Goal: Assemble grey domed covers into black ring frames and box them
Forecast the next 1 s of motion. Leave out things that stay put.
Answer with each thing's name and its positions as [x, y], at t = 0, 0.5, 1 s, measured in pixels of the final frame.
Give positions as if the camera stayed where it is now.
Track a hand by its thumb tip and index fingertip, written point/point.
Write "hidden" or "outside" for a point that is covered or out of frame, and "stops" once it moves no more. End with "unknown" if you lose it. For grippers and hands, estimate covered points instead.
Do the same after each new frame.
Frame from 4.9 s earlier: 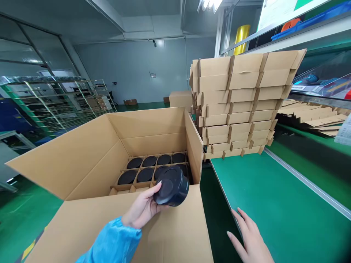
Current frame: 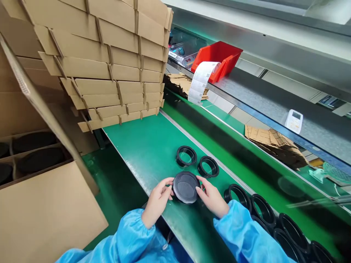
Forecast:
black ring frame: [185, 189] [181, 189] [169, 198]
grey domed cover: [186, 187] [180, 187] [167, 197]
left hand: [172, 187]/[174, 182] [162, 187]/[165, 182] [152, 173]/[157, 180]
right hand: [195, 187]/[195, 177] [168, 200]/[180, 173] [155, 213]/[169, 176]

